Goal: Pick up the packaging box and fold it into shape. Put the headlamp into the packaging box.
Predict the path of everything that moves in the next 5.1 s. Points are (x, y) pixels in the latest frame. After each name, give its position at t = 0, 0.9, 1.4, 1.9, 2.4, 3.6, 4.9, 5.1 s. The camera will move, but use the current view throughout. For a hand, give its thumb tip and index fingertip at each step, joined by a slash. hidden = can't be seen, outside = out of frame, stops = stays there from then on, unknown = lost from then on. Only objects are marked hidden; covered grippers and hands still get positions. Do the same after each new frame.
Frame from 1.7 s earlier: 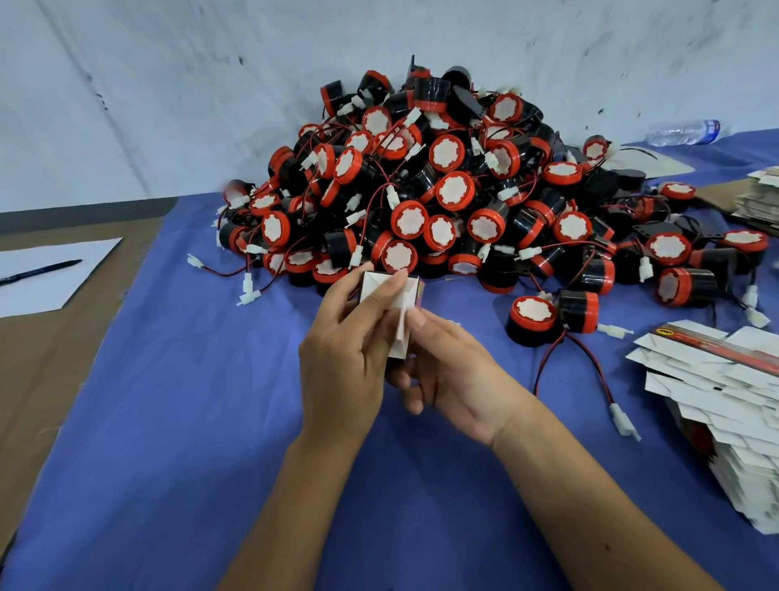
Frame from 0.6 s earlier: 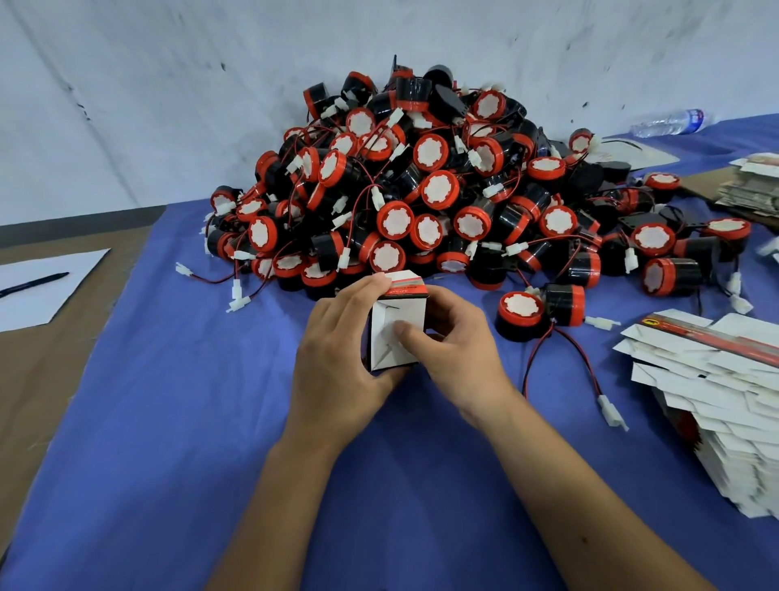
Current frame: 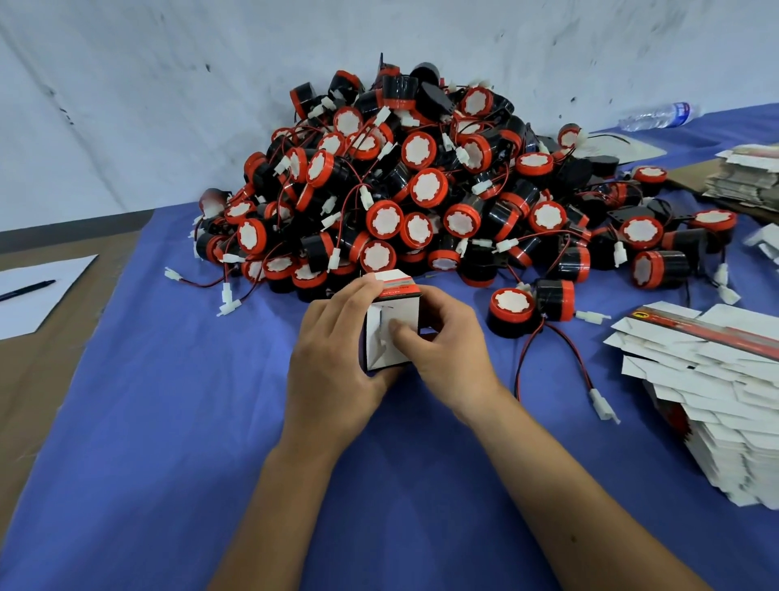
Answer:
red and white packaging box: (392, 322) (394, 325) (400, 330) (399, 331) (392, 337) (340, 329) (340, 345) (331, 357)
red and black wired headlamp: (377, 256) (377, 256) (377, 256) (377, 256) (377, 256) (377, 256) (352, 283) (317, 314)
left hand: (397, 356)/(374, 284) (404, 364)/(381, 286) (414, 372)/(391, 291) (411, 369)/(394, 297) (381, 311)/(375, 275) (301, 333)/(303, 335) (319, 326)/(315, 337) (333, 330)/(334, 322)
right hand: (393, 321)/(390, 291) (399, 343)/(399, 315) (401, 343)/(389, 303) (398, 349)/(388, 310) (384, 333)/(369, 308) (396, 299)/(393, 265) (320, 308)/(354, 264) (292, 339)/(319, 289)

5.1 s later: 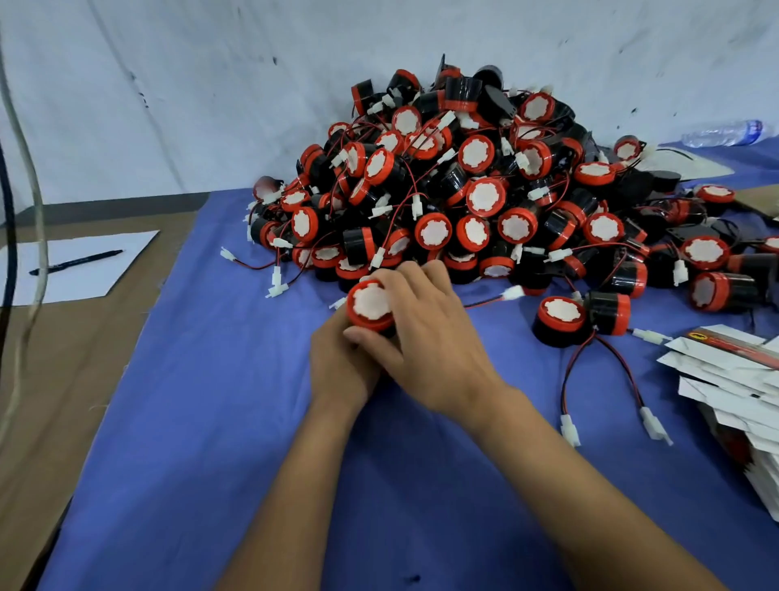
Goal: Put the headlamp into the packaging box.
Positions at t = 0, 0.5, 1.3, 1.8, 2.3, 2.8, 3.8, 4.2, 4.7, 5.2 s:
red and white packaging box: (377, 347) (389, 318) (389, 321) (379, 314) (386, 312) (386, 310) (394, 330) (408, 332) (421, 340) (409, 333)
red and black wired headlamp: (372, 305) (402, 332) hidden hidden hidden hidden hidden hidden (427, 354) hidden
left hand: (382, 322)/(384, 314) (392, 309)/(392, 308) (390, 320)/(397, 319) (379, 313)/(374, 337) (383, 317)/(382, 333) (376, 302)/(375, 336) (413, 385)/(407, 333) (411, 338)/(410, 329) (417, 332)/(406, 321) (422, 324)/(404, 326)
right hand: (349, 325)/(376, 281) (391, 337)/(398, 313) (397, 303)/(409, 309) (399, 299)/(402, 299) (417, 298)/(413, 311) (404, 300)/(399, 314) (411, 334)/(410, 329) (432, 337)/(418, 343) (474, 357)/(432, 353) (449, 318)/(432, 312)

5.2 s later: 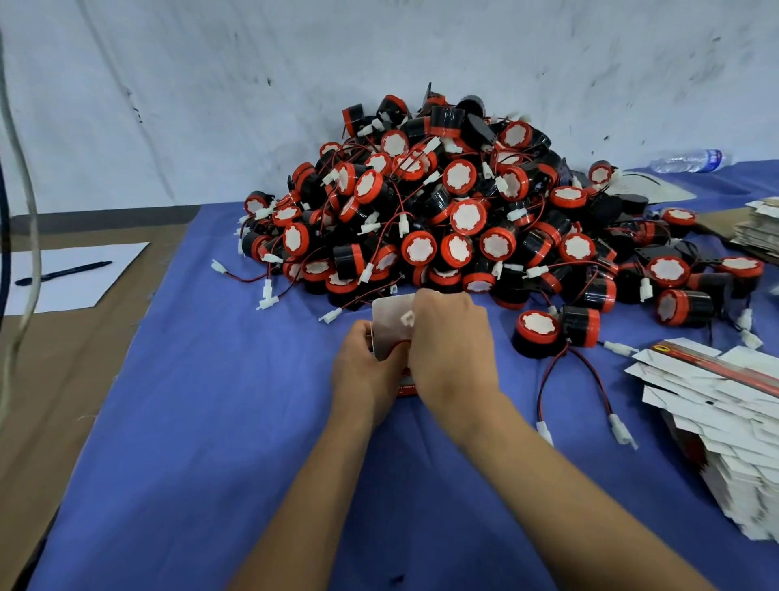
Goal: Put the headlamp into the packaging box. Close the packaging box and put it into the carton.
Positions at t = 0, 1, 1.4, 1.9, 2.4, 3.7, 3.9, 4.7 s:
red and white packaging box: (396, 344) (392, 328) (397, 335) (392, 340) (386, 339) (403, 356) (403, 365) (403, 365)
left hand: (408, 335)/(391, 337) (388, 348)/(386, 351) (403, 361)/(401, 338) (409, 385)/(407, 335) (404, 380)/(404, 336) (383, 351)/(391, 340) (381, 354)/(398, 337) (407, 390)/(393, 343)
right hand: (433, 329)/(417, 323) (391, 334)/(382, 355) (392, 345)/(381, 339) (394, 344)/(379, 336) (390, 342)/(382, 344) (415, 339)/(405, 316) (403, 377)/(401, 334) (403, 382)/(397, 340)

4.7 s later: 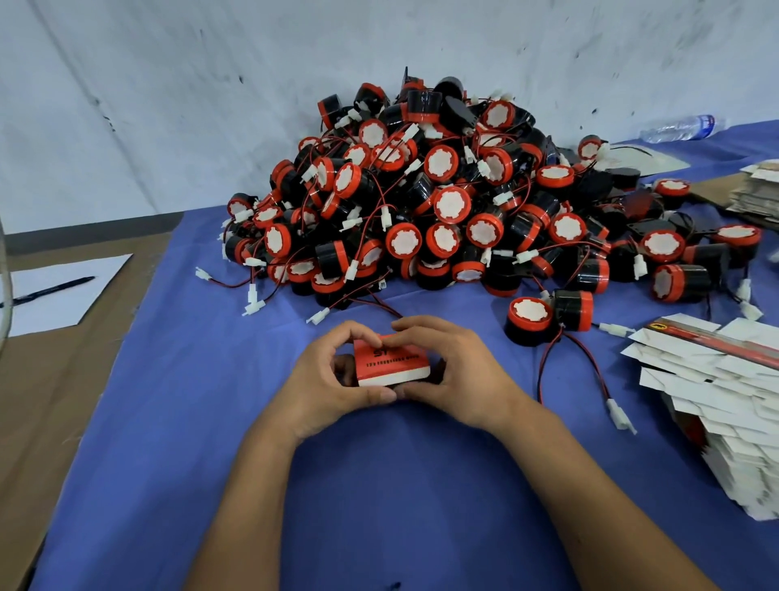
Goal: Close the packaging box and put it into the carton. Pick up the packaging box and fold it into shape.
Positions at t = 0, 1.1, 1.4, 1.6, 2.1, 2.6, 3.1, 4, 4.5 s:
red and white packaging box: (392, 363) (380, 360) (382, 359) (383, 359) (382, 358) (382, 351) (379, 351) outside hidden
left hand: (397, 389)/(380, 342) (371, 362)/(375, 329) (380, 381)/(374, 320) (383, 377)/(380, 346) (369, 367)/(378, 346) (370, 365)/(368, 357) (394, 377)/(378, 366) outside (711, 344)/(735, 310)
right hand: (393, 381)/(385, 337) (398, 339)/(391, 331) (398, 346)/(397, 334) (400, 354)/(399, 343) (406, 353)/(402, 346) (403, 366)/(392, 341) (406, 366)/(389, 355) outside outside

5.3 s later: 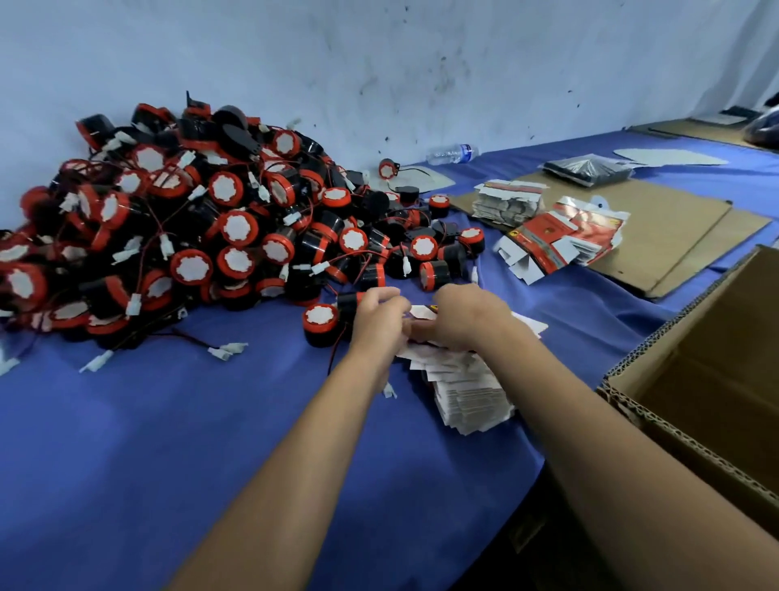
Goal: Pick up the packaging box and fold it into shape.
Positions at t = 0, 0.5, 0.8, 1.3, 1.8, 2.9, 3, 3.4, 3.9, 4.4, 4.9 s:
red and white packaging box: (422, 317) (382, 215) (216, 247) (135, 361) (139, 372) (138, 382) (138, 373) (119, 374) (132, 361) (136, 366) (150, 370)
left hand: (404, 306)/(405, 294) (380, 253)/(381, 250) (212, 272)/(226, 259) (129, 419)/(141, 391) (125, 405)/(132, 371) (135, 394)/(127, 332) (147, 395)/(149, 337) (114, 362)/(130, 337) (87, 353)/(119, 334) (74, 365)/(78, 324) (111, 364)/(102, 325)
right hand: (411, 320)/(447, 324) (411, 221)/(410, 236) (230, 273)/(218, 263) (122, 423)/(164, 348) (160, 363)/(181, 360) (146, 353)/(149, 371) (146, 343)/(146, 371) (111, 408)/(107, 383) (143, 368)/(141, 371) (145, 376)/(131, 330) (153, 355)/(135, 329)

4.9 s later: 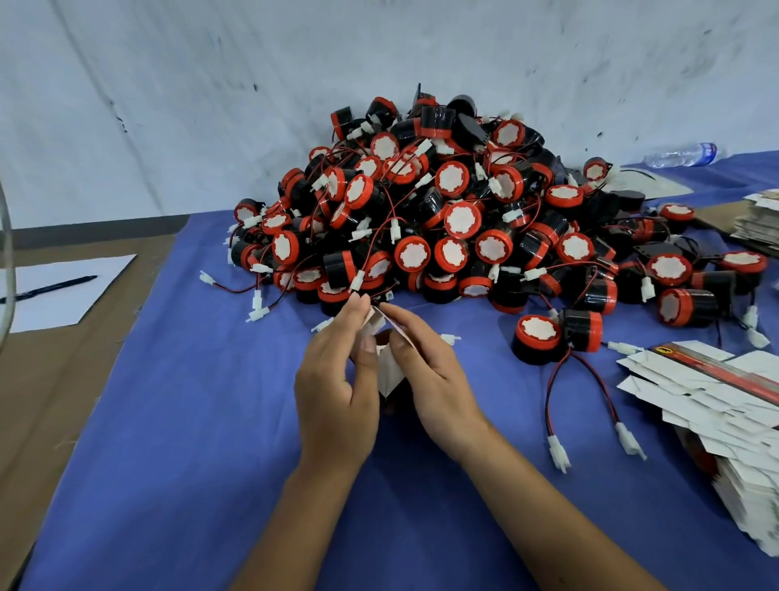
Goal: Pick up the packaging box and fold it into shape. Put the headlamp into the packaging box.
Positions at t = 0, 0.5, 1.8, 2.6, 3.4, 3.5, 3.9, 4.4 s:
red and white packaging box: (383, 347) (397, 321) (408, 350) (399, 354) (364, 344) (371, 345) (365, 345) (378, 347)
red and black wired headlamp: (411, 255) (411, 255) (411, 255) (411, 255) (411, 255) (411, 255) (413, 253) (433, 321)
left hand: (362, 335)/(358, 296) (392, 340)/(397, 294) (408, 381)/(391, 304) (403, 379)/(389, 305) (336, 347)/(341, 359) (343, 347)/(346, 351) (340, 348)/(345, 352) (353, 340)/(357, 355)
right hand: (395, 335)/(380, 305) (406, 329)/(398, 288) (395, 355)/(393, 320) (398, 364)/(392, 332) (434, 319)/(418, 311) (443, 301)/(438, 282) (408, 287)/(396, 257) (418, 305)/(443, 316)

